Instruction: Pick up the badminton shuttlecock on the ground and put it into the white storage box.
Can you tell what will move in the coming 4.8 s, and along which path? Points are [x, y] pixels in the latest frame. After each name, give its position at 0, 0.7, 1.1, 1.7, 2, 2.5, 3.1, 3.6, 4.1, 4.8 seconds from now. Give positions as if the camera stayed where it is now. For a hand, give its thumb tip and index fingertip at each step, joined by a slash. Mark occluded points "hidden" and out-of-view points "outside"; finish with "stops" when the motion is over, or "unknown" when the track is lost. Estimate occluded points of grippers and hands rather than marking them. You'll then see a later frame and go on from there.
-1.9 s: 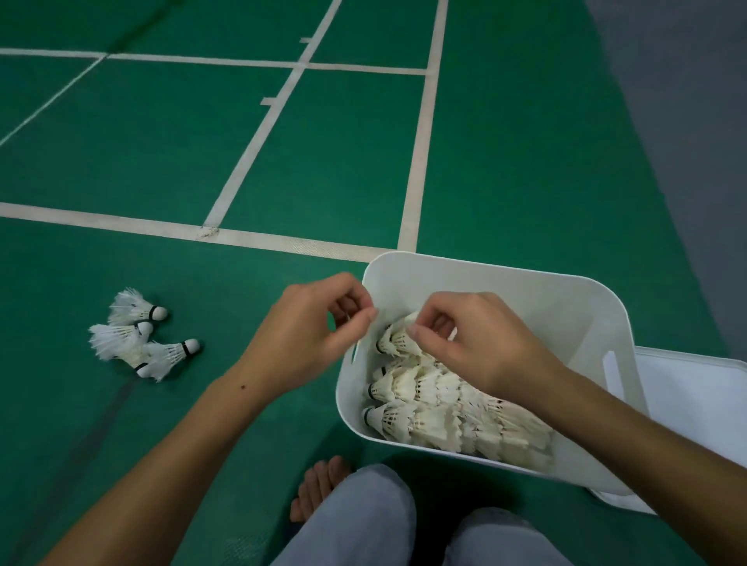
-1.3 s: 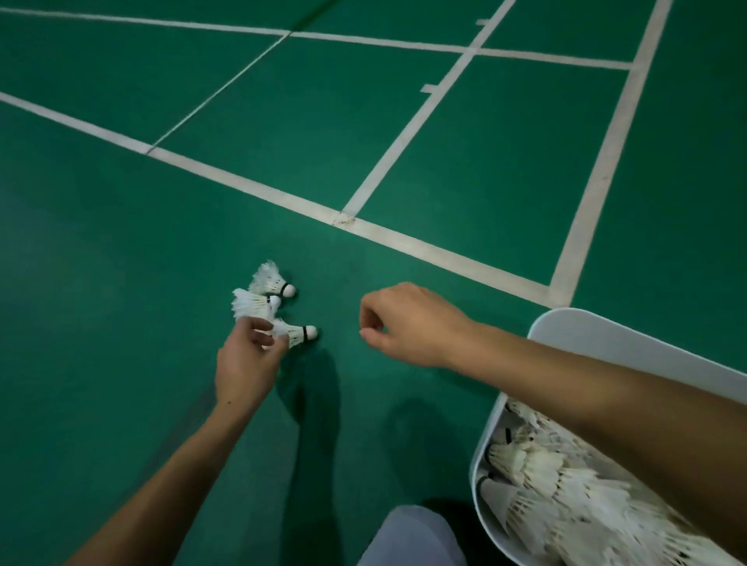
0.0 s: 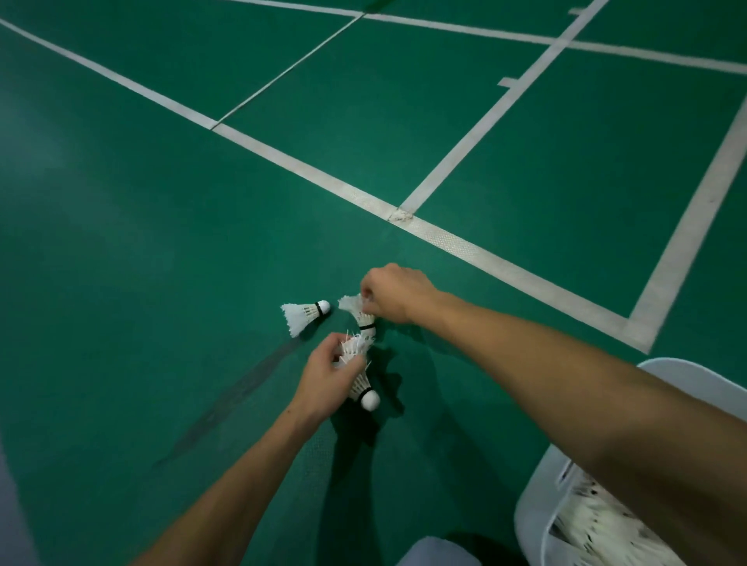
white feather shuttlecock: [358, 312] [683, 364] outside outside outside outside hidden hidden hidden hidden
white feather shuttlecock: [354, 348] [605, 408] outside outside outside outside outside outside outside hidden
white feather shuttlecock: [363, 391] [496, 440] outside outside outside hidden hidden hidden outside outside
left hand: [364, 360]/[361, 351] [577, 387]/[571, 340] outside outside outside/[746, 541] outside outside outside outside outside
right hand: [364, 300]/[366, 298] [676, 359]/[672, 382] outside outside outside outside outside outside outside outside

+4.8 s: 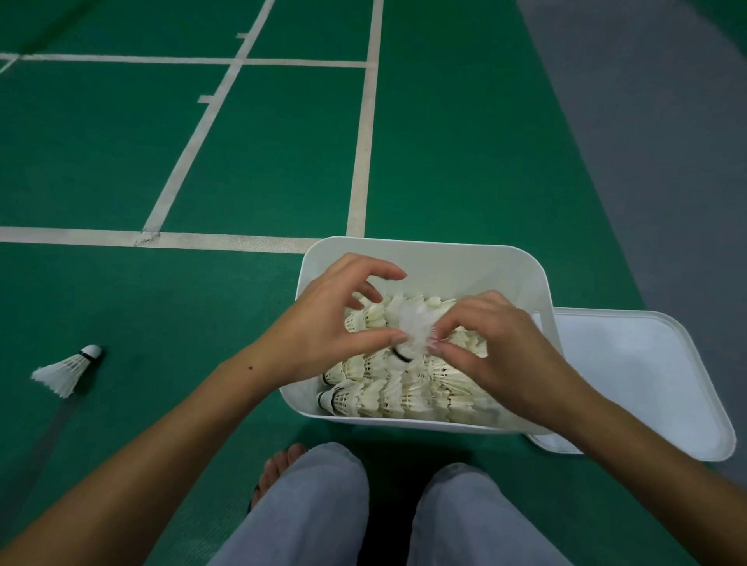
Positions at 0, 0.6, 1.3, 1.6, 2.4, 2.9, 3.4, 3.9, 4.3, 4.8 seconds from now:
white feather shuttlecock: [413, 330] [434, 402] [433, 401] hidden hidden hidden hidden hidden hidden hidden
white feather shuttlecock: [67, 371] [67, 371] [67, 371] [67, 371] [63, 363] [131, 287] [271, 220] [512, 364] [489, 392] [476, 381]
left hand: [404, 336]/[400, 282] [380, 404]/[381, 377] [385, 399]/[383, 365] [375, 338]/[368, 337] [76, 383]/[33, 373] [150, 302]/[132, 302] [299, 258]/[275, 237] [443, 398]/[456, 364] [444, 401]/[452, 367] [446, 387]/[459, 355]
right hand: [430, 349]/[433, 345] [448, 405]/[448, 410] [443, 412]/[447, 410] [416, 341]/[427, 350] [191, 319]/[196, 322] [182, 314]/[198, 316] [330, 228]/[322, 240] [516, 349]/[520, 356] [486, 385]/[490, 391] [472, 395]/[475, 382]

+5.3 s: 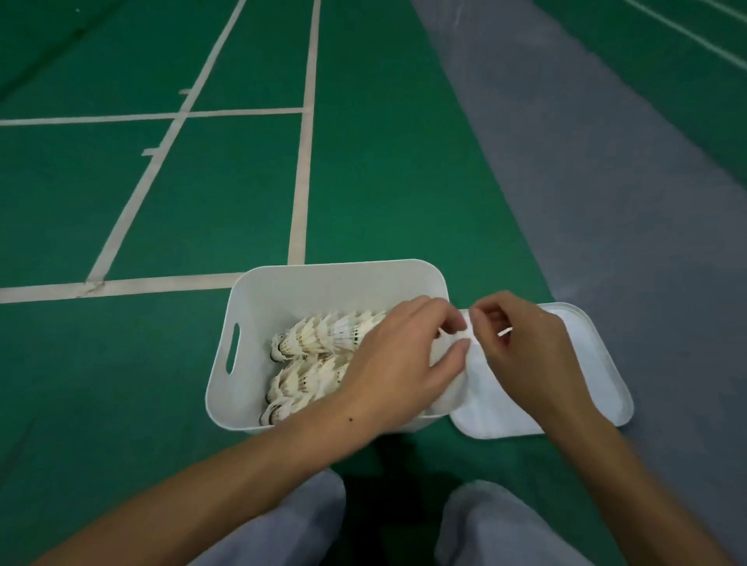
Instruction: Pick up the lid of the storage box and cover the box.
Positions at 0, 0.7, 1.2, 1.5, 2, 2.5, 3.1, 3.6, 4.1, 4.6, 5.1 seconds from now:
white storage box lid: [542, 371] [518, 364] [583, 297] [523, 197] [335, 194] [337, 336] [336, 340] [338, 345] [335, 341] [336, 340] [341, 343]
left hand: [466, 337]/[461, 326] [532, 393]/[458, 349] [596, 336]/[517, 276] [482, 208]/[397, 171] [116, 178]/[166, 166] [225, 364]/[221, 304] [243, 348]/[245, 321] [259, 324]/[266, 298] [267, 326]/[271, 296] [314, 334]/[290, 286] [308, 315]/[288, 296]
right hand: [478, 313]/[476, 316] [546, 380]/[599, 347] [619, 304]/[687, 289] [618, 211]/[664, 199] [511, 179]/[458, 195] [432, 346]/[422, 295] [402, 338]/[399, 304] [394, 332]/[401, 295] [386, 326]/[395, 292] [372, 335]/[390, 292] [371, 332]/[386, 298]

